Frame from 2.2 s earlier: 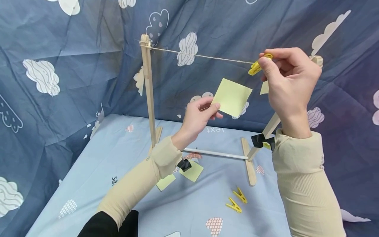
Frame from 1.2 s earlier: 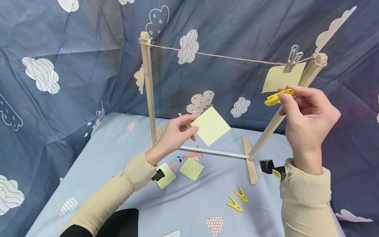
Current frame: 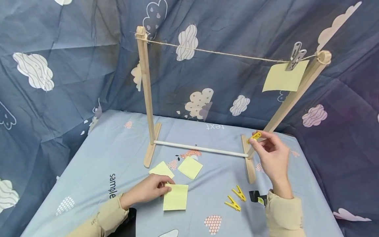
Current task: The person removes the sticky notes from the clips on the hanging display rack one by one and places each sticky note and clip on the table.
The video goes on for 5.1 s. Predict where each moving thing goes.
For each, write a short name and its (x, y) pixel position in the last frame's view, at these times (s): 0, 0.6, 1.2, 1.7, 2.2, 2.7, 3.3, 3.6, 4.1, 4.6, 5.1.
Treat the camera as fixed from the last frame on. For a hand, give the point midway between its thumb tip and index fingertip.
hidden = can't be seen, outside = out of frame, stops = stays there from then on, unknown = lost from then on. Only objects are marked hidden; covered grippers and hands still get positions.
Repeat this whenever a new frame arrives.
yellow plastic clothespin: (255, 137) (238, 151) (228, 168) (223, 173) (223, 174) (227, 178) stops
left hand: (179, 188) (178, 192) (174, 190) (175, 193) (176, 193) (179, 185) (185, 150) (197, 128) (222, 103) (237, 94) (251, 87)
right hand: (260, 137) (241, 151) (230, 168) (225, 176) (224, 176) (234, 167) (265, 141) (295, 110) (315, 57) (309, 49) (306, 46)

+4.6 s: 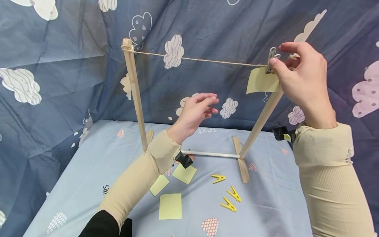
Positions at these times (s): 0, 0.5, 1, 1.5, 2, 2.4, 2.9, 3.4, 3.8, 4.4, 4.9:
yellow sticky note: (263, 80) (263, 80) (263, 80) (257, 81) (256, 81) (255, 82) (255, 83) (255, 83) (254, 85) (255, 88) (252, 89)
gray clothespin: (271, 61) (271, 59) (270, 61) (269, 62) (269, 63) (268, 64) (265, 65) (264, 64) (265, 62) (268, 59) (271, 57)
left hand: (222, 97) (235, 90) (246, 88) (253, 87) (253, 87) (252, 88) (251, 88) (251, 89) (249, 90) (247, 92) (245, 93)

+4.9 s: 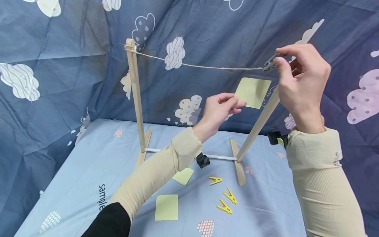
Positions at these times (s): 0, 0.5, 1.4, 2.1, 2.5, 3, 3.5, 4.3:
yellow sticky note: (252, 93) (252, 94) (248, 112) (225, 137) (216, 153) (206, 174) (198, 195) (195, 218)
gray clothespin: (271, 63) (274, 62) (287, 74) (283, 99) (278, 112) (264, 130) (254, 148) (241, 197)
left hand: (245, 97) (244, 97) (238, 110) (219, 130) (212, 144) (205, 164) (200, 183) (202, 205)
right hand: (285, 52) (289, 51) (303, 65) (297, 92) (291, 106) (275, 127) (263, 145) (245, 188)

